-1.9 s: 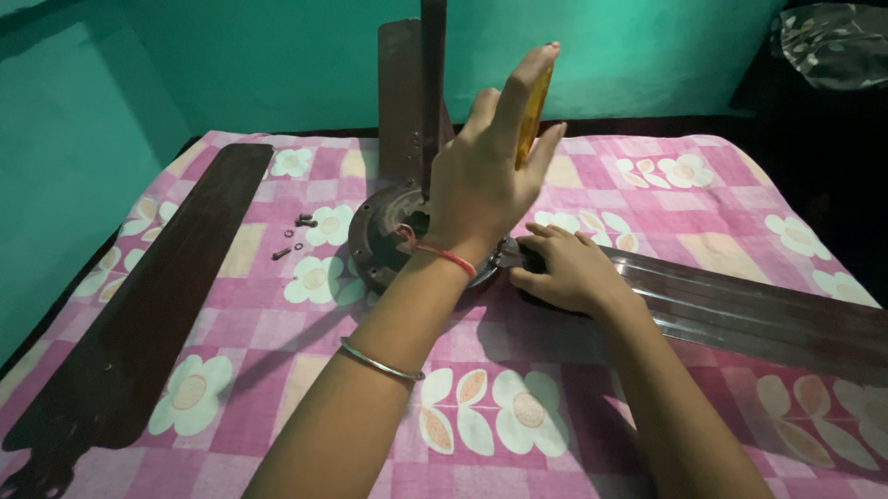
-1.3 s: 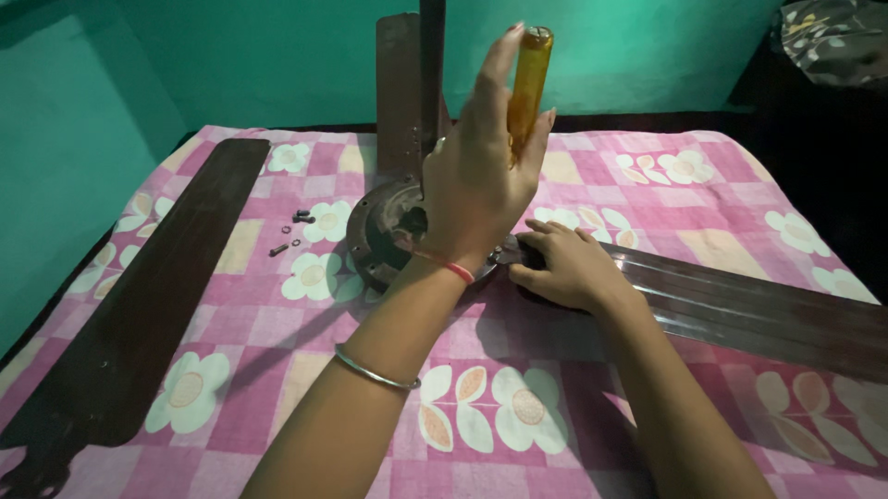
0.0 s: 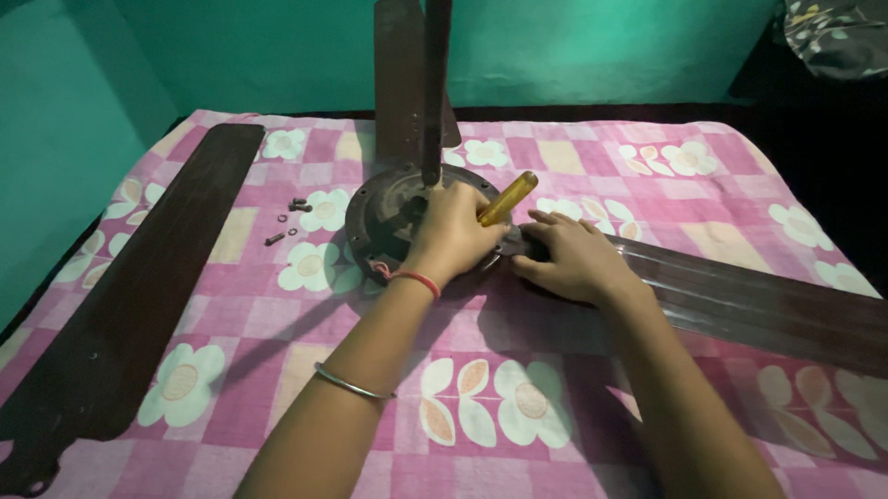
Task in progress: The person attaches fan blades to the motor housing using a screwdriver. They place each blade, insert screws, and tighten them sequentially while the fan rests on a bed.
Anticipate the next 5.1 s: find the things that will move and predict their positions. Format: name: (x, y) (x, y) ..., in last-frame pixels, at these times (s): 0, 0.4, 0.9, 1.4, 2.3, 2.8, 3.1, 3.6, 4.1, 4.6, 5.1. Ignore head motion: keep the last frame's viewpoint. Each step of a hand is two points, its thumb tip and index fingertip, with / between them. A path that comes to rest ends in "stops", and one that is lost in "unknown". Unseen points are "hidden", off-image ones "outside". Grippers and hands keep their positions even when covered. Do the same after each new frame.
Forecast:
yellow-handled screwdriver: (488, 218) (457, 208) (264, 222) (239, 256) (253, 250) (268, 208) (294, 171) (463, 137) (498, 121) (512, 125) (512, 127)
small dark screw: hidden hidden (303, 197) (260, 225) (263, 237) stops
left hand: (507, 228)/(495, 215) (492, 216)/(473, 211) (297, 190)/(296, 195) (255, 219)/(253, 222) (251, 213)/(258, 224) (260, 175)/(259, 175) (296, 150)/(230, 99) (491, 133)/(445, 35) (519, 102)/(494, 21) (536, 109)/(519, 23) (535, 113)/(522, 24)
right hand: (516, 266)/(526, 227) (517, 234)/(535, 195) (391, 202)/(376, 176) (319, 214)/(329, 199) (326, 209)/(343, 215) (348, 244)/(340, 234) (435, 265)/(425, 246) (497, 282)/(517, 206) (483, 292)/(518, 211) (476, 291)/(506, 207) (474, 289)/(508, 207)

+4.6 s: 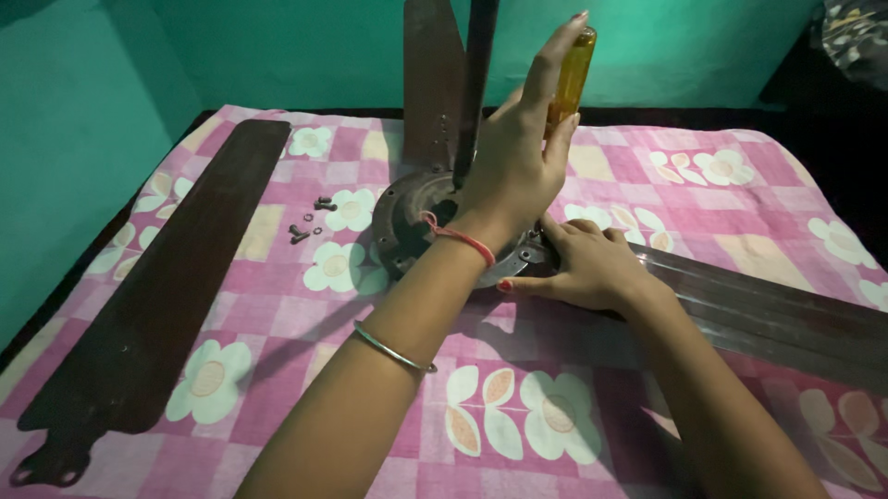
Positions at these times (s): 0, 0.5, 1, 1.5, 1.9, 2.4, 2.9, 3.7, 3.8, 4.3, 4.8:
yellow-handled screwdriver: (558, 128) (558, 129) (556, 129) (564, 116) (577, 114) (588, 121) (578, 114) (565, 119) (565, 120) (594, 123) (588, 127)
glossy brown fan blade: (753, 310) (753, 310) (753, 310) (744, 307) (752, 309) (748, 308) (750, 312) (752, 308) (749, 305) (759, 300) (761, 291)
left hand: (582, 112)/(575, 21) (580, 116)/(577, 23) (574, 119)/(562, 26) (590, 105)/(589, 20) (611, 109)/(609, 16) (621, 117)/(646, 21) (618, 109)/(619, 13) (575, 100)/(597, 10) (585, 106)/(595, 12) (623, 112)/(642, 23) (618, 123)/(640, 24)
right hand: (507, 296)/(539, 212) (506, 294)/(540, 211) (504, 295)/(542, 212) (541, 277)/(557, 239) (547, 273)/(553, 244) (545, 275)/(553, 232) (552, 270)/(557, 236) (549, 322)/(550, 219) (555, 323)/(550, 220) (570, 312)/(551, 224) (572, 310)/(550, 225)

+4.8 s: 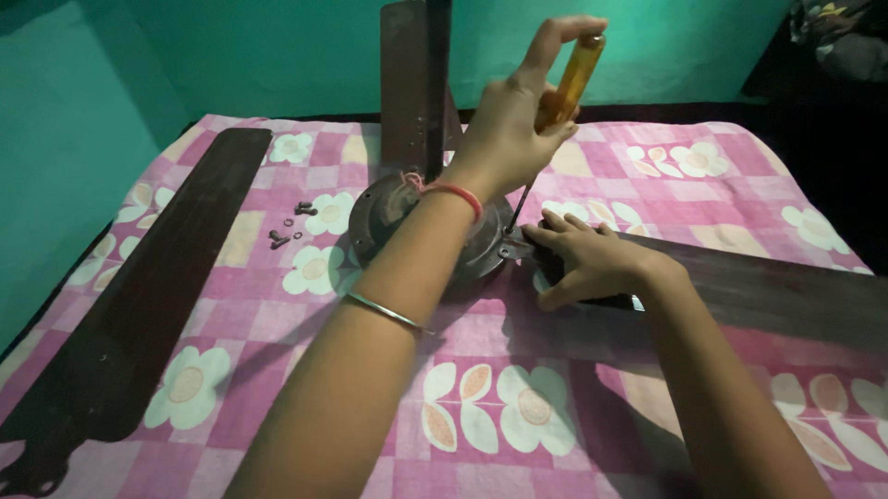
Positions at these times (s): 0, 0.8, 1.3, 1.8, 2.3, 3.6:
yellow-handled screwdriver: (554, 128) (556, 116) (536, 117) (521, 118) (524, 115) (557, 106)
glossy brown fan blade: (740, 287) (720, 254) (677, 165) (675, 168) (682, 171) (686, 175)
left hand: (585, 123)/(597, 26) (585, 112)/(573, 12) (560, 107)/(533, 4) (529, 97)/(500, 6) (546, 103)/(528, 6) (575, 88)/(590, 1)
right hand: (548, 308)/(526, 225) (571, 308)/(521, 223) (581, 205)/(631, 148) (596, 217)/(585, 219) (583, 225)/(576, 219) (611, 222)/(588, 210)

